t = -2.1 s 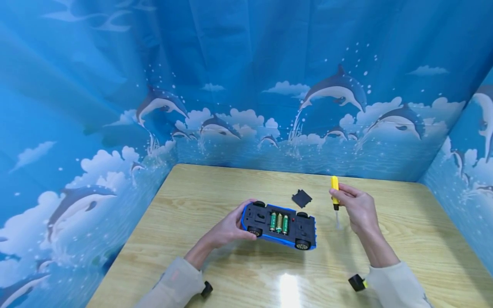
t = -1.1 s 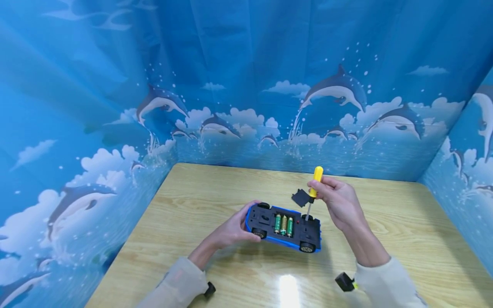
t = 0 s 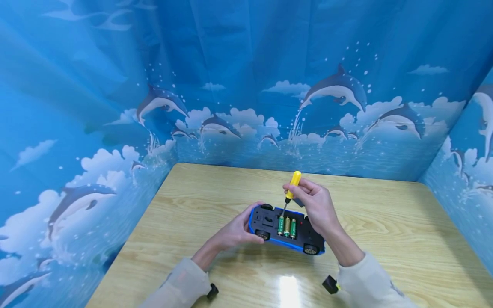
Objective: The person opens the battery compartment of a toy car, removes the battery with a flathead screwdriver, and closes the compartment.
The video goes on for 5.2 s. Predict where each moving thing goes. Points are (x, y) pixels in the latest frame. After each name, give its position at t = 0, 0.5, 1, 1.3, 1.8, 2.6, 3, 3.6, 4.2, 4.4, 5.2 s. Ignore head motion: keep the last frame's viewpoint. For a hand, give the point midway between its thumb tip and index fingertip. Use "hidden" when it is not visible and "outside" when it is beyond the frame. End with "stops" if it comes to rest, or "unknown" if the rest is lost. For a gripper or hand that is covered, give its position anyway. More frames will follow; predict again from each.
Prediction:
blue toy car: (287, 229) (288, 228) (289, 229) (290, 230) (292, 231) (287, 219) (287, 218) (286, 217) (284, 216) (283, 216) (282, 212)
yellow-handled screwdriver: (291, 190) (290, 189) (292, 184) (293, 186) (296, 189) (310, 188) (306, 196) (306, 203) (303, 214) (300, 218) (293, 239)
green AA battery: (280, 226) (281, 226) (283, 225) (284, 226) (286, 228) (281, 215) (281, 214) (280, 214) (278, 212) (279, 212) (275, 209)
green and gold AA battery: (287, 227) (288, 226) (289, 226) (290, 227) (292, 228) (287, 216) (288, 215) (287, 215) (284, 213) (284, 213) (282, 209)
left hand: (265, 222) (265, 223) (266, 223) (267, 224) (268, 226) (263, 215) (263, 214) (263, 213) (261, 212) stops
right hand: (287, 184) (286, 184) (288, 181) (289, 181) (294, 184) (308, 184) (303, 191) (304, 200) (298, 217) (294, 221) (288, 241)

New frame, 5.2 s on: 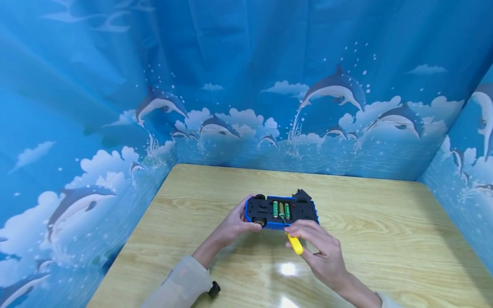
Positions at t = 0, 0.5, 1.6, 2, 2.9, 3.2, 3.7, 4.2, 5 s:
blue toy car: (281, 212) (280, 212) (286, 223) (289, 228) (291, 231) (291, 232) (292, 232) (289, 232) (285, 231)
yellow-handled screwdriver: (293, 240) (294, 238) (313, 201) (311, 192) (307, 188) (305, 189) (308, 190) (332, 183) (353, 192)
green AA battery: (275, 209) (274, 209) (280, 219) (283, 223) (285, 227) (285, 227) (286, 227) (282, 227) (278, 226)
green and gold AA battery: (281, 210) (280, 210) (286, 221) (289, 225) (291, 228) (292, 229) (292, 229) (289, 229) (285, 227)
left hand: (258, 210) (257, 210) (261, 217) (265, 221) (266, 223) (267, 224) (266, 224) (262, 224) (259, 224)
right hand: (288, 241) (290, 239) (311, 200) (307, 190) (303, 183) (301, 186) (306, 184) (330, 175) (352, 184)

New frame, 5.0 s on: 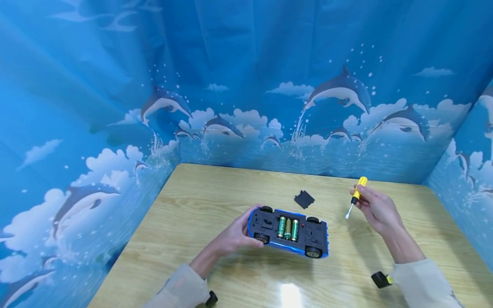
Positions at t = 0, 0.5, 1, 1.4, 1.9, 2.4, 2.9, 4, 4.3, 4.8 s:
yellow-handled screwdriver: (357, 194) (355, 202) (346, 210) (343, 211) (338, 211) stops
right hand: (356, 186) (351, 195) (345, 203) (342, 204) (336, 205) (332, 208) (333, 208) (330, 195) (316, 197) (294, 210)

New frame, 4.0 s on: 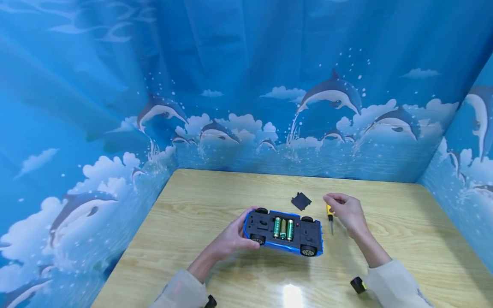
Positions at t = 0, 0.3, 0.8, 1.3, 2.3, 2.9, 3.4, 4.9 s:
green AA battery: (277, 227) (276, 227) (278, 228) (279, 228) (281, 228) (280, 229) (280, 229) (332, 204)
right hand: (325, 196) (311, 198) (289, 211) (282, 219) (281, 223) (280, 221) (277, 225) (332, 199)

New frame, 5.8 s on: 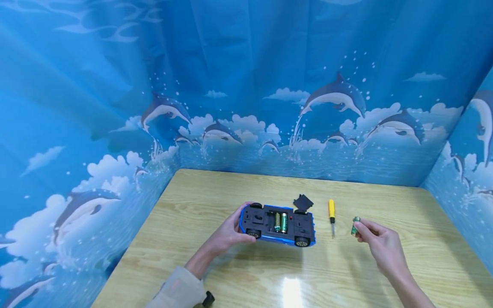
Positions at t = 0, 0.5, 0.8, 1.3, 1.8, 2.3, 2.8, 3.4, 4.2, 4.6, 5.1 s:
green AA battery: (355, 226) (358, 235) (355, 238) (353, 240) stops
right hand: (356, 222) (357, 231) (353, 236) (352, 237) (353, 238) (353, 238) (360, 233) (342, 217) (299, 222) (288, 228) (284, 232)

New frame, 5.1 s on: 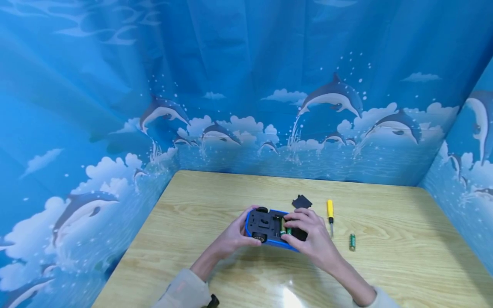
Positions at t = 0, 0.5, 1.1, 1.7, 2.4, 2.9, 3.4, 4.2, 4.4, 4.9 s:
green and gold AA battery: (283, 227) (284, 227) (285, 230) (285, 232) (306, 215) (344, 214) (367, 222) (366, 241) stops
right hand: (283, 232) (283, 230) (279, 235) (281, 236) (305, 214) (341, 210) (363, 219) (364, 241) stops

